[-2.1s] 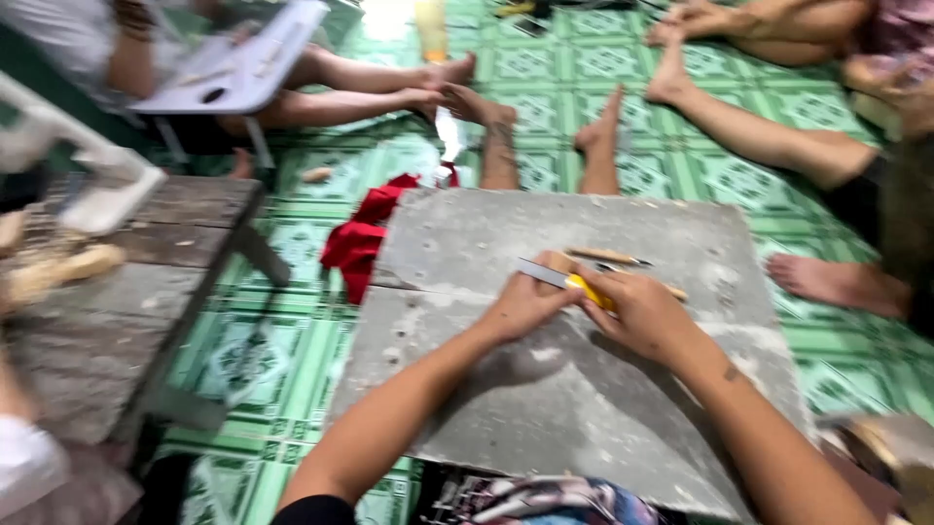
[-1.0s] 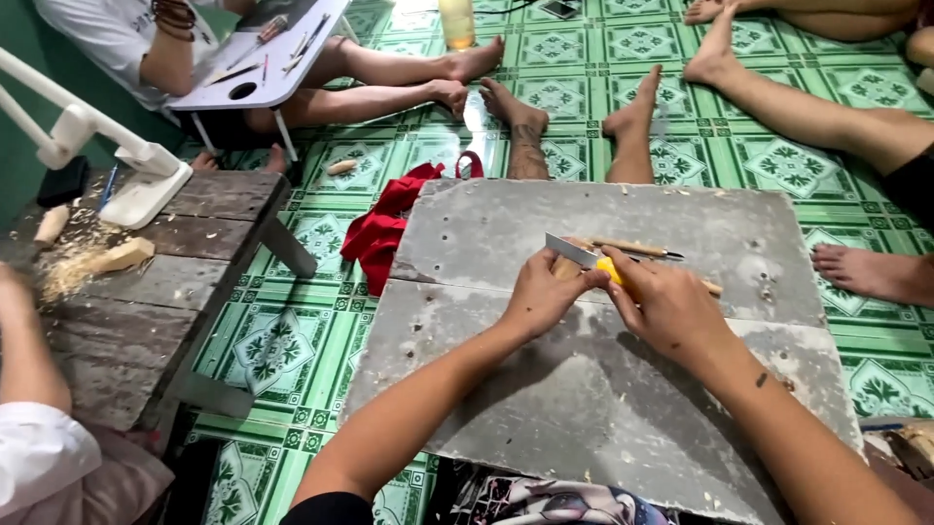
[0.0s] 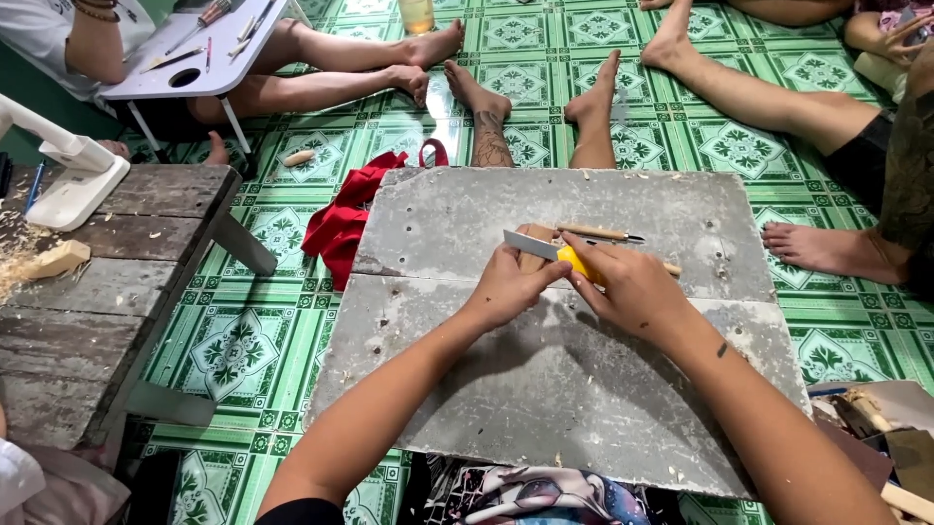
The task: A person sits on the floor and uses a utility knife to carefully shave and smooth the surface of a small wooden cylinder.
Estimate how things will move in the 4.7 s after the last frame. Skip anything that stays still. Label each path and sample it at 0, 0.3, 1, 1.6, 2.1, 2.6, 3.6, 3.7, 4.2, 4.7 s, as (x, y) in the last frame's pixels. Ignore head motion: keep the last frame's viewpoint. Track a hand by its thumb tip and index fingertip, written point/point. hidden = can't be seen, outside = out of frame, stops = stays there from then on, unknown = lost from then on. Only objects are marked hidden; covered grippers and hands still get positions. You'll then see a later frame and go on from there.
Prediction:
yellow-handled utility knife: (565, 255) (572, 241) (564, 254) (569, 250) (570, 248) (569, 238) (566, 243) (566, 243) (580, 223) (568, 235)
left hand: (572, 265)/(558, 245) (563, 240)/(542, 235) (565, 262)/(552, 214) (579, 256)/(560, 226) (578, 255)/(557, 225) (562, 237)/(543, 243) (555, 255)/(548, 232) (557, 249)/(549, 225) (583, 270)/(560, 224) (549, 262)/(552, 208)
right hand: (576, 275)/(565, 235) (577, 267)/(572, 228) (572, 271)/(560, 237) (576, 269)/(562, 229) (575, 268)/(558, 228) (571, 261)/(566, 223) (572, 262)/(562, 228) (571, 260)/(563, 226) (578, 263)/(584, 199) (583, 257)/(566, 216)

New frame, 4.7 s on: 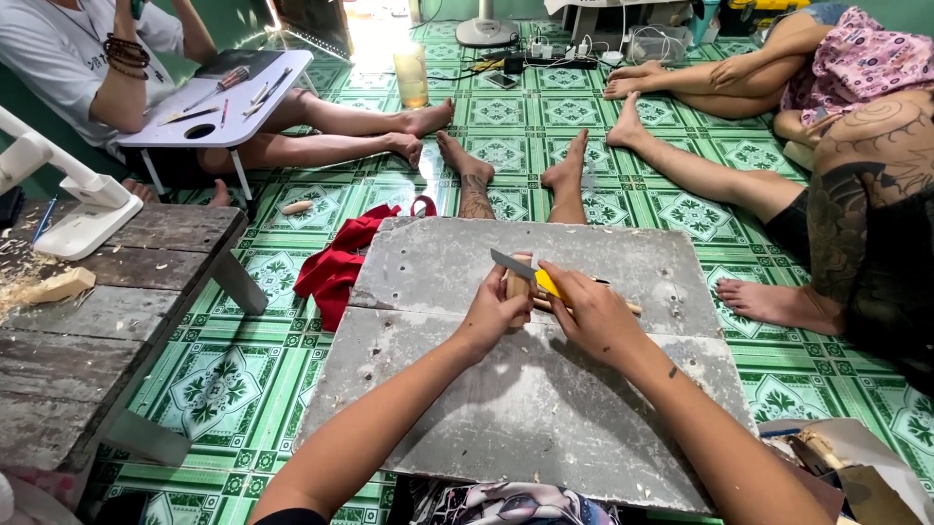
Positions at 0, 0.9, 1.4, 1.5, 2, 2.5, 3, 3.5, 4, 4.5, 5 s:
left hand: (525, 303)/(528, 256) (538, 302)/(533, 259) (531, 293)/(529, 275) (526, 289)/(529, 273) (529, 296)/(529, 280) (530, 290)/(527, 282) (542, 290)/(522, 292) (544, 289)/(521, 302) (538, 286)/(520, 297) stops
right hand: (555, 299)/(540, 263) (554, 296)/(539, 269) (563, 286)/(553, 269) (562, 287)/(554, 272) (549, 300)/(552, 294) (545, 301)/(549, 291) (543, 298)/(548, 294) (541, 295)/(546, 291) (544, 303)/(548, 292) (546, 305)/(545, 292) (544, 301)/(539, 278)

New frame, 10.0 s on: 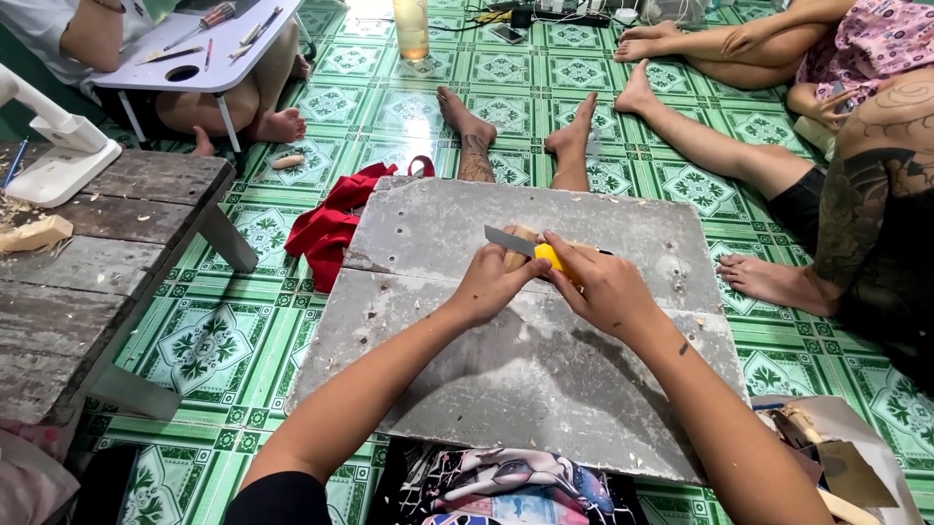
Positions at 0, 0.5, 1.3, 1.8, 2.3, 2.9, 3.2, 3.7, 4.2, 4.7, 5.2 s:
left hand: (551, 263)/(536, 251) (550, 258)/(526, 254) (554, 260)/(540, 242) (551, 245)/(529, 243) (552, 268)/(536, 250) (544, 246)/(519, 246) (552, 263)/(532, 241) (555, 265)/(535, 255) (552, 254)/(528, 255) (543, 245)/(520, 258) (552, 269)/(534, 256)

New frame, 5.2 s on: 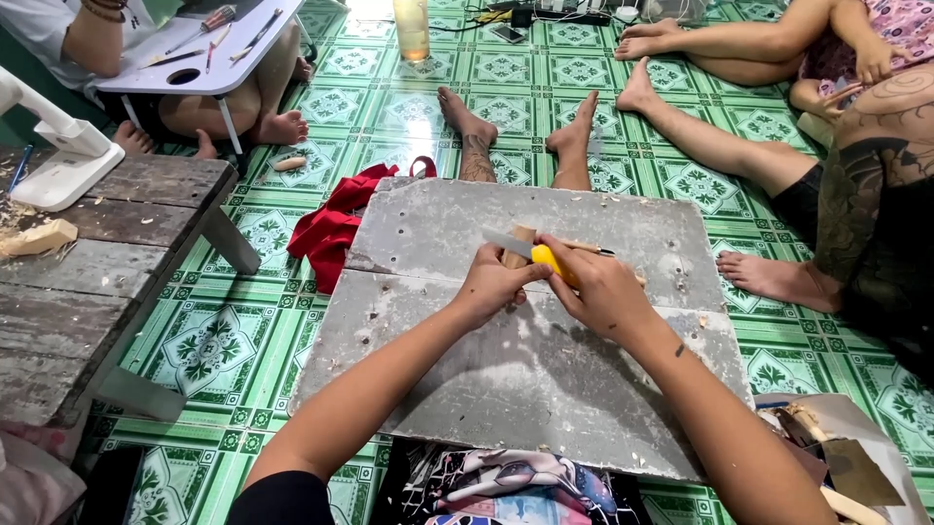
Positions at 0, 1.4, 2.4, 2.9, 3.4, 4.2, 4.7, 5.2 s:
yellow-handled utility knife: (540, 255) (542, 255) (558, 238) (565, 232) (580, 235) (543, 259) stops
left hand: (552, 270)/(534, 257) (557, 260)/(532, 261) (536, 241)/(514, 249) (523, 255)/(528, 235) (538, 262)/(530, 231) (521, 259)/(530, 250) (547, 270)/(540, 257) (557, 263)/(537, 256)
right hand: (551, 272)/(540, 232) (553, 274)/(540, 232) (565, 260)/(565, 220) (570, 252)/(567, 226) (568, 258)/(566, 236) (550, 276)/(547, 253) stops

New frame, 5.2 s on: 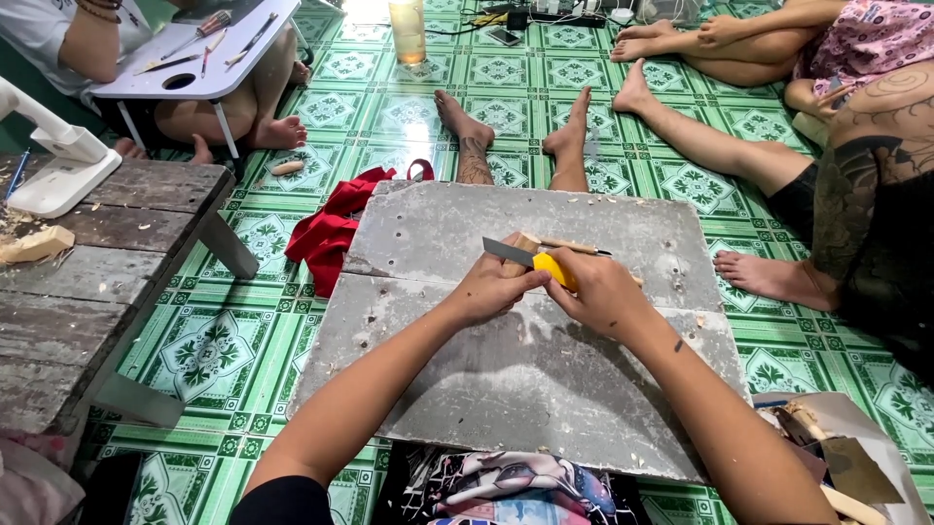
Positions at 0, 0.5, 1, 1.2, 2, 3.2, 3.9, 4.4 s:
right hand: (550, 279)/(548, 259) (548, 276)/(545, 252) (551, 272)/(549, 245) (550, 271)/(548, 246) (549, 271)/(538, 231) stops

